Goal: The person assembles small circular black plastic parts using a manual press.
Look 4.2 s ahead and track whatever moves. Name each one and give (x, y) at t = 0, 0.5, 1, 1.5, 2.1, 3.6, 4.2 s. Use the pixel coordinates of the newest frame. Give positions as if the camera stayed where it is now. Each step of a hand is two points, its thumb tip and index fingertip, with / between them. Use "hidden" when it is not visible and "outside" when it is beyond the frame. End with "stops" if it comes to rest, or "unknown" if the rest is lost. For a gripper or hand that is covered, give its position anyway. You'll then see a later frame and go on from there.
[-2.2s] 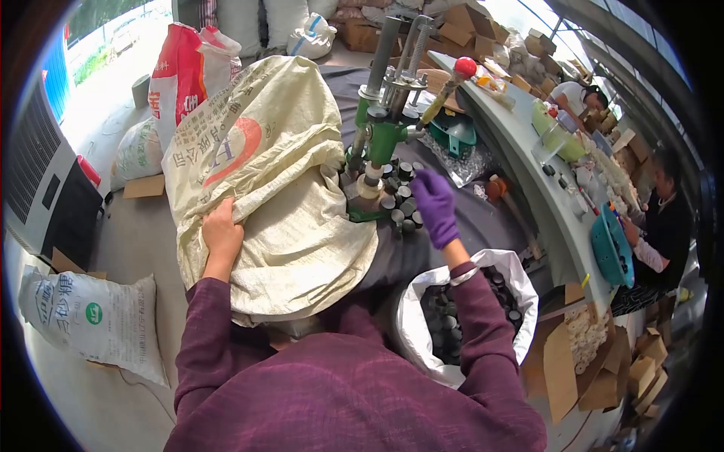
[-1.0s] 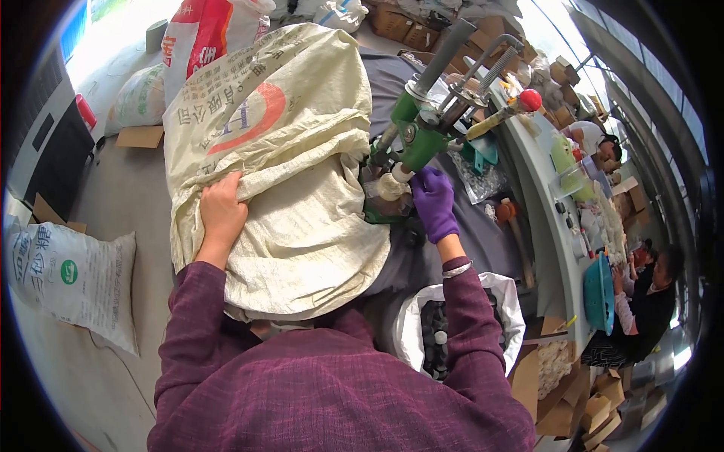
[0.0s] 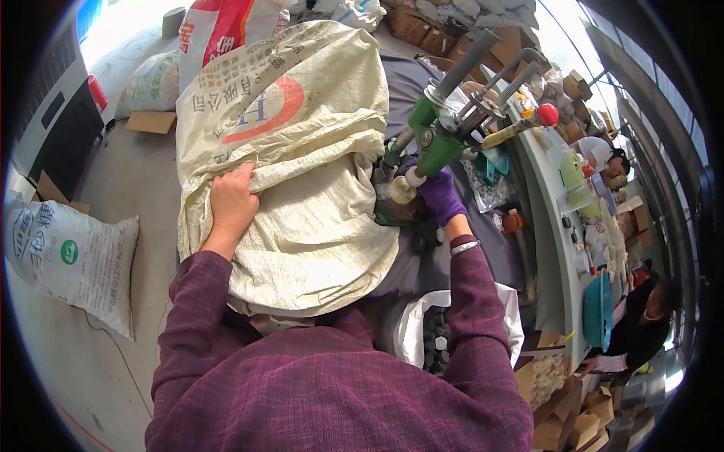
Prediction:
pale yellow woven sack: (283, 164) (286, 160) (290, 147) (282, 153) stops
press lever with red knob: (515, 130) (515, 130) (515, 130) (515, 130) (515, 130) (503, 171) (499, 194)
left hand: (245, 189)/(250, 167) (252, 186)/(255, 155) (371, 163)/(379, 157) (370, 167)/(374, 158) (379, 191)/(379, 175) (396, 196)/(392, 172) (399, 193)/(392, 167)
right hand: (413, 176)/(408, 166) (439, 199)/(443, 187) (450, 209)/(456, 203) (450, 209)/(455, 203) (450, 210)/(454, 204) (542, 162)/(533, 145) (532, 199)/(523, 181)

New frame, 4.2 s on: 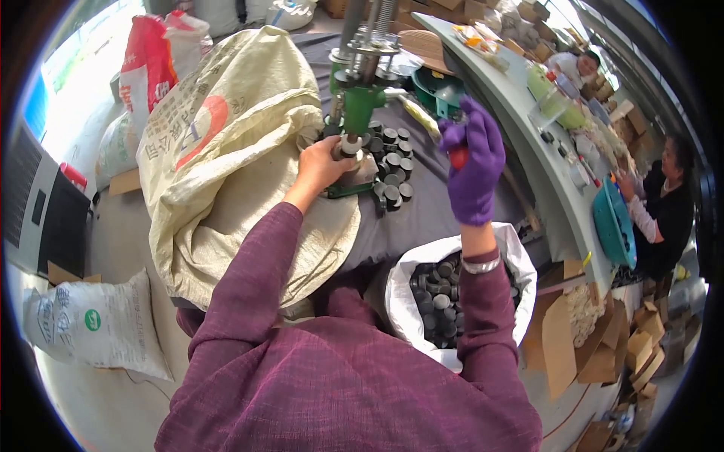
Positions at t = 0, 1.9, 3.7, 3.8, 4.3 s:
press lever with red knob: (430, 124) (422, 56) (420, 61) stops
round black plastic cap: (338, 150) (326, 188) (319, 283) (314, 295) (306, 358)
small metal blade tool: hidden (303, 161) (292, 293) hidden hidden
left hand: (354, 163)/(341, 140) (333, 201)/(318, 179) (317, 295)/(308, 273) (311, 309)/(302, 289) (308, 364)/(287, 341)
right hand: (476, 118)/(461, 102) (427, 33)/(445, 31) (325, 291)/(321, 265) (321, 306)/(313, 280) (308, 364)/(296, 336)

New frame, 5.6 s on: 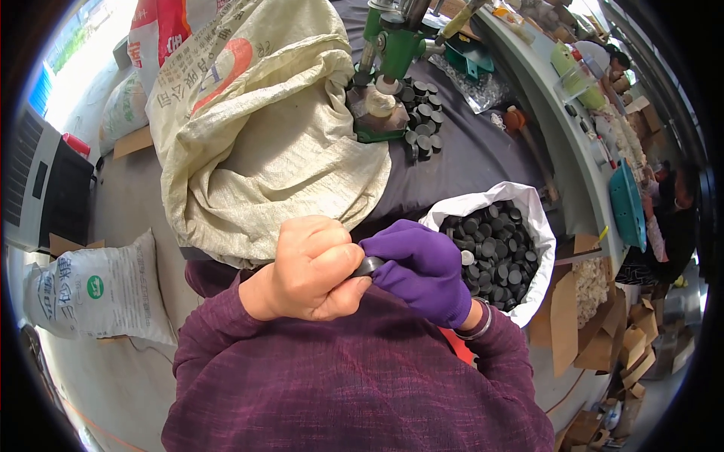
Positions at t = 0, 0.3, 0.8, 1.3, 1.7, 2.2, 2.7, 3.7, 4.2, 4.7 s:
round black plastic cap: (368, 267) (375, 216) (372, 213) (362, 212) (363, 219) (378, 238) (381, 246) hidden hidden hidden
left hand: (363, 276)/(353, 258) (366, 209)/(360, 226) (366, 214)/(371, 212) (349, 198)/(351, 224) (352, 202)/(352, 231) (367, 228)/(360, 254) (373, 241)/(361, 266) (359, 178)/(352, 195) (353, 165)/(344, 169) (353, 166)/(344, 170)
right hand: (369, 270)/(365, 244) (384, 207)/(365, 201) (363, 231)/(357, 202) (379, 207)/(353, 200) (369, 225)/(364, 196) (367, 254)/(362, 209) (369, 265)/(368, 220) (483, 248)/(491, 227) (410, 155)/(428, 116) (417, 146)/(420, 128)

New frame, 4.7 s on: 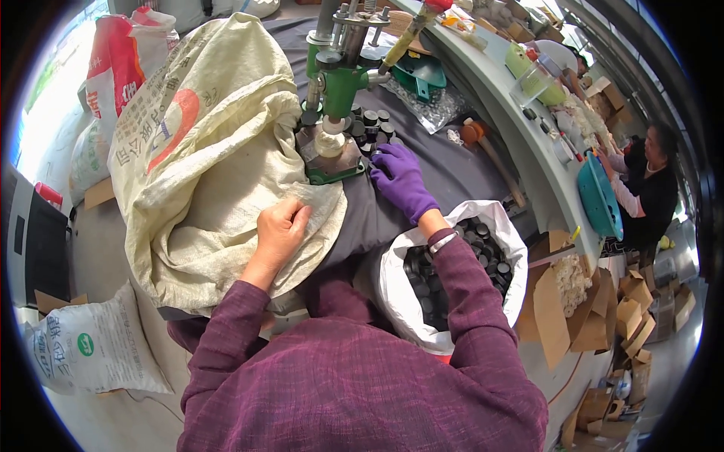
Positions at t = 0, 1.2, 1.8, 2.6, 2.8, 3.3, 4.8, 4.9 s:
round black plastic cap: hidden hidden (454, 211) (452, 233) hidden hidden hidden hidden
left hand: (308, 210)/(300, 215) (408, 266)/(416, 245) stops
right hand: (372, 177)/(373, 158) (363, 180)/(364, 157) (433, 269)/(434, 260) (456, 237)/(456, 233) (455, 257)/(454, 251) (383, 211)/(379, 204) (332, 128)/(327, 124) (332, 129)/(327, 124)

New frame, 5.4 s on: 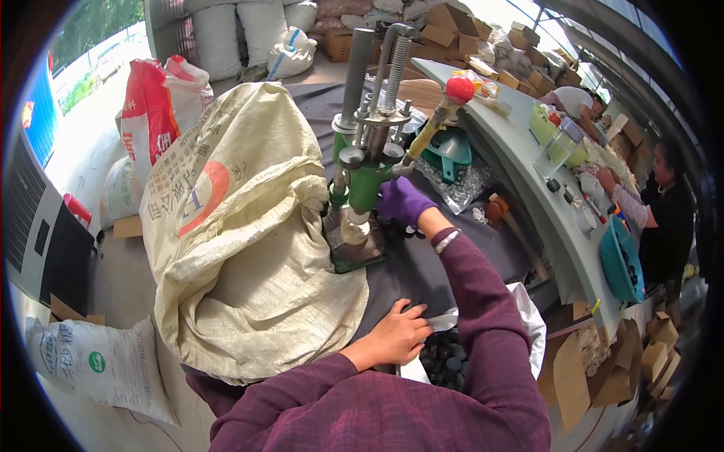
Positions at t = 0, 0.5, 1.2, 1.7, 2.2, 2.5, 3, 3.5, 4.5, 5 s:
bunch of black plastic caps: (398, 221) (398, 221) (399, 219) (410, 235) (408, 249) (404, 244) (407, 249) (407, 249) (407, 249) (400, 252)
right hand: (374, 201)/(368, 192) (357, 201)/(356, 198) (399, 220)/(400, 209) (416, 211)/(416, 201) (423, 245)/(424, 228) (416, 267)/(416, 242) (447, 339)/(453, 325) (456, 299)/(462, 296) (469, 326)/(470, 321) (391, 223)/(390, 207)

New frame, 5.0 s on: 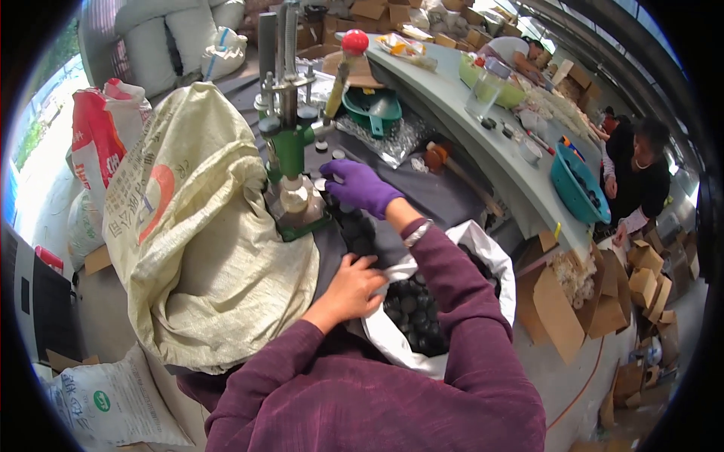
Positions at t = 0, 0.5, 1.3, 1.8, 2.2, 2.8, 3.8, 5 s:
bunch of black plastic caps: (345, 212) (347, 219) (354, 215) (352, 216) (352, 216) (352, 216) (355, 226) (361, 241)
right hand: (329, 185)/(327, 171) (312, 181)/(320, 181) (342, 181)/(342, 172) (365, 220)/(367, 210) (413, 285)/(420, 281) (405, 233)/(406, 220) (333, 219)/(330, 198) (421, 265)/(425, 258)

